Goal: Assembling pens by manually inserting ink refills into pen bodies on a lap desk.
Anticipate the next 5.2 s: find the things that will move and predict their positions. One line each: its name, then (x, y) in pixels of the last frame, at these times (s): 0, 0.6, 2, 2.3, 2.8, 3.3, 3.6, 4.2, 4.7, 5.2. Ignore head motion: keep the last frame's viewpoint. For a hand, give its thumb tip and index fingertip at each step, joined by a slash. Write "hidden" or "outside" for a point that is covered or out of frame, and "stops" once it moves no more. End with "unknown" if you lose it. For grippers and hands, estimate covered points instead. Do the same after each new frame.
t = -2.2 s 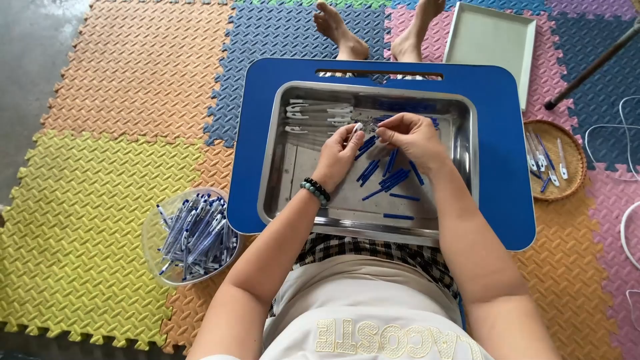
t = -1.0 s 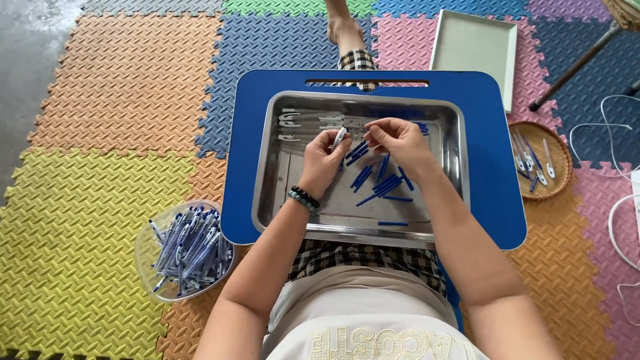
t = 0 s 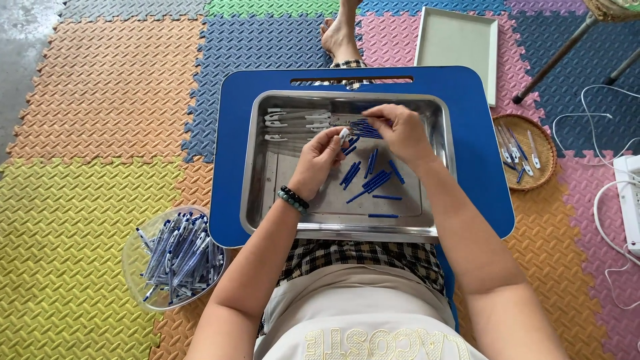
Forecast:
clear pen body with white clip: (341, 137) (336, 146) (340, 158) (341, 159) (341, 154) (335, 151) (346, 154) (354, 153) (352, 151) (349, 147)
thin blue ink refill: hidden hidden (362, 135) (364, 134) (348, 143) hidden hidden hidden hidden hidden
short blue plastic tube: hidden hidden hidden hidden hidden hidden (362, 119) (371, 132) (367, 134) (361, 138)
left hand: (336, 136)/(344, 128) (334, 148)/(340, 134) (338, 162)/(345, 147) (338, 163)/(346, 147) (338, 157)/(345, 139) (333, 153)/(337, 137) (343, 160)/(346, 145) (350, 160)/(355, 146) (344, 156)/(350, 145) (343, 155)/(348, 142)
right hand: (367, 123)/(364, 117) (384, 129)/(386, 124) (376, 121)/(370, 120) (375, 121)/(368, 121) (374, 137)/(372, 130) (356, 154)/(363, 150) (360, 130)/(367, 104) (372, 131)/(374, 119) (368, 132)/(372, 123) (367, 131)/(364, 130)

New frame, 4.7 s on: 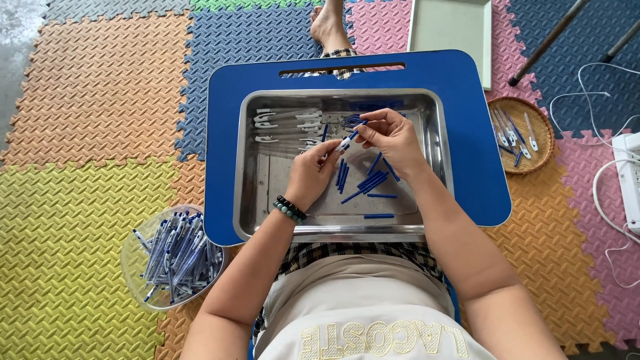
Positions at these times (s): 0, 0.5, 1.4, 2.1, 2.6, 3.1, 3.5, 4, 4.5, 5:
clear pen body with white clip: (343, 147) (340, 144) (342, 142) (156, 175) hidden hidden hidden hidden hidden hidden
clear pen body with white clip: hidden hidden hidden hidden (306, 158) (305, 160) (335, 132) (336, 141) (335, 136) (326, 129)
left hand: (335, 153)/(341, 141) (334, 151)/(339, 138) (327, 154)/(334, 148) (155, 189)/(155, 184) (147, 209)/(140, 203) (299, 165)/(298, 153) (328, 138)/(331, 132) (327, 147)/(333, 140) (325, 144)/(331, 137) (319, 134)/(324, 127)
right hand: (359, 127)/(362, 117) (358, 126)/(355, 125) (357, 130)/(354, 134) (338, 143)/(332, 140) (343, 147)/(346, 146) (353, 139)/(354, 137) (358, 123)/(356, 122) (352, 130)/(351, 130) (362, 128)/(360, 123) (376, 132)/(378, 130)

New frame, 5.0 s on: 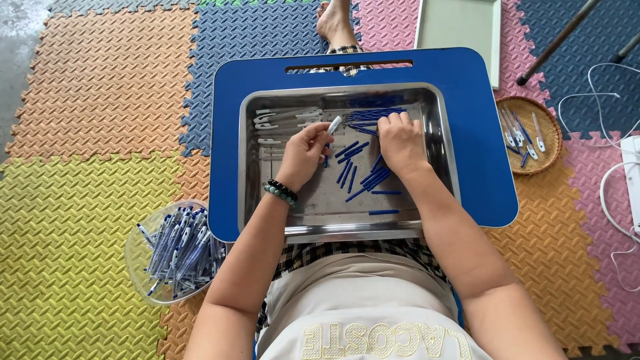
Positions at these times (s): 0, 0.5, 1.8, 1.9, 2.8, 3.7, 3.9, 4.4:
clear pen body with white clip: (332, 127) (333, 134) (326, 122) (328, 123) (338, 131) (345, 137) stops
thin blue ink refill: hidden (358, 124) (325, 130) (326, 133) hidden hidden hidden hidden
short blue plastic tube: hidden hidden hidden (365, 113) (359, 111) (364, 118) (364, 119) (356, 124)
left hand: (325, 132)/(330, 125) (326, 139)/(331, 133) (319, 127)/(326, 118) (321, 128)/(328, 118) (331, 136)/(336, 127) (336, 144)/(343, 134) stops
right hand: (382, 130)/(385, 128) (371, 121)/(371, 121) (359, 128)/(356, 106) (360, 125)/(360, 98) (359, 124)/(361, 109) (366, 116)/(369, 104) (363, 118)/(369, 106) (361, 119)/(358, 116)

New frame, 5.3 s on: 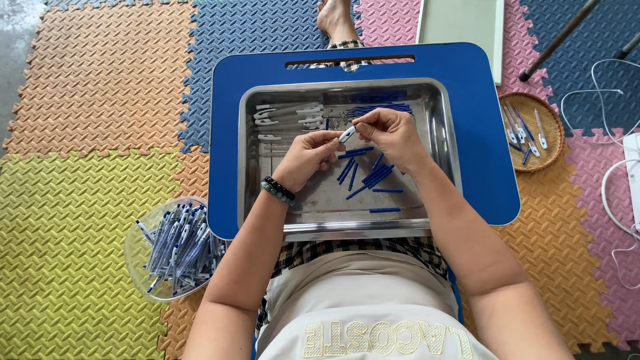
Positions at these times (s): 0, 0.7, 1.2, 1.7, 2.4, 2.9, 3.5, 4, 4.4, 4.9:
clear pen body with white clip: (345, 136) (344, 132) (155, 192) hidden hidden hidden hidden hidden hidden hidden
clear pen body with white clip: hidden hidden (310, 153) (310, 153) (345, 134) (345, 137) (341, 131) (337, 130) (334, 130) (345, 145)
thin blue ink refill: hidden hidden hidden hidden hidden hidden hidden hidden (360, 119) (374, 115)
left hand: (336, 139)/(341, 132) (333, 137)/(339, 129) (158, 203)/(156, 199) (291, 160)/(293, 151) (340, 149)/(344, 133) (341, 153)/(344, 136) (337, 147)/(340, 130) (335, 145)/(336, 131) (332, 145)/(334, 131) (336, 159)/(341, 145)
right hand: (355, 125)/(355, 124) (357, 121)/(354, 121) (341, 140)/(346, 143) (350, 138)/(345, 131) (367, 105)/(374, 100) (357, 117)/(362, 111) (377, 128)/(377, 122) (377, 121)/(373, 115) (372, 121)/(369, 120) (377, 109)/(371, 112)

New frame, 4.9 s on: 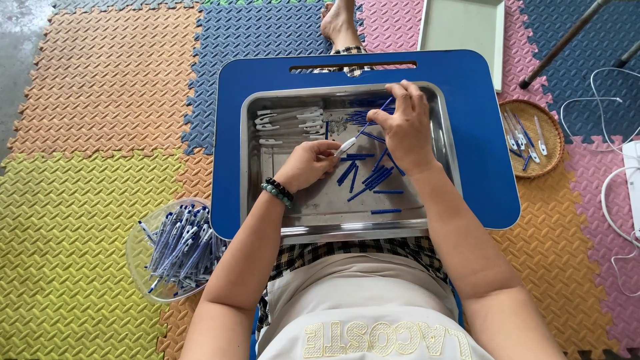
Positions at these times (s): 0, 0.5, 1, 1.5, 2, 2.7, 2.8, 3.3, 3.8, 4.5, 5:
clear pen body with white clip: (344, 148) (333, 130) (329, 129) (342, 141) (347, 144) (346, 140) (346, 141) (346, 142) (226, 109) hidden hidden
short blue plastic tube: hidden hidden (353, 158) (364, 126) (364, 125) (359, 130) hidden hidden hidden hidden hidden
left hand: (335, 161)/(340, 148) (332, 144)/(334, 129) (329, 141)/(328, 127) (336, 155)/(340, 142) (340, 159)/(345, 143) (337, 154)/(340, 136) (336, 154)/(338, 135) (335, 154)/(337, 136) (229, 132)/(226, 117) (223, 136)/(219, 123) (305, 154)/(303, 150)
right hand: (376, 112)/(370, 116) (359, 153)/(360, 150) (358, 160)/(359, 153) (363, 125)/(366, 108) (367, 119)/(374, 111) (364, 124)/(361, 125) (362, 128)/(360, 130) (361, 131)/(357, 131) (355, 152)/(356, 151) (354, 161)/(352, 160) (360, 136)/(356, 132)

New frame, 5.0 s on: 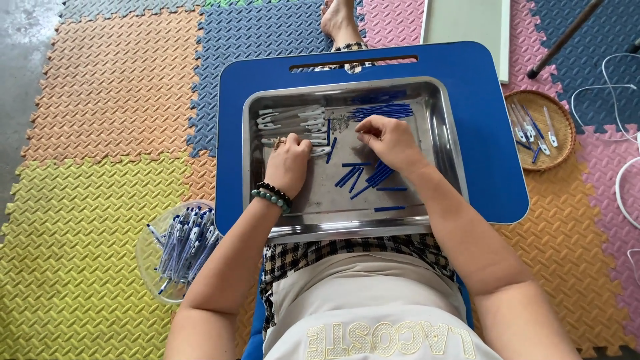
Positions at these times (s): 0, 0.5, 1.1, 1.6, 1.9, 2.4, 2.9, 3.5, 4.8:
clear pen body with white clip: (317, 151) (351, 136) (345, 135) (338, 127) (343, 132) (344, 134) (345, 135) (329, 123) (347, 139)
thin blue ink refill: hidden hidden hidden hidden hidden (364, 121) (373, 115) (325, 148) hidden
short blue plastic tube: (355, 164) (355, 164) (355, 164) (355, 164) (355, 164) (355, 164) (355, 164) (355, 164) (363, 122)
left hand: (306, 155)/(304, 151) (342, 150)/(349, 141) (337, 147)/(344, 140) (331, 139)/(338, 130) (337, 145)/(342, 137) (337, 146)/(343, 137) (336, 148)/(341, 140) (324, 133)/(329, 126) (339, 151)/(345, 143)
right hand: (360, 137)/(356, 132) (360, 116)/(367, 110) (372, 124)/(372, 122) (381, 138)/(382, 134) (368, 117)/(365, 114) (365, 123)/(363, 119) (371, 116)/(372, 116) (353, 156)/(356, 149) (371, 115)/(374, 108)

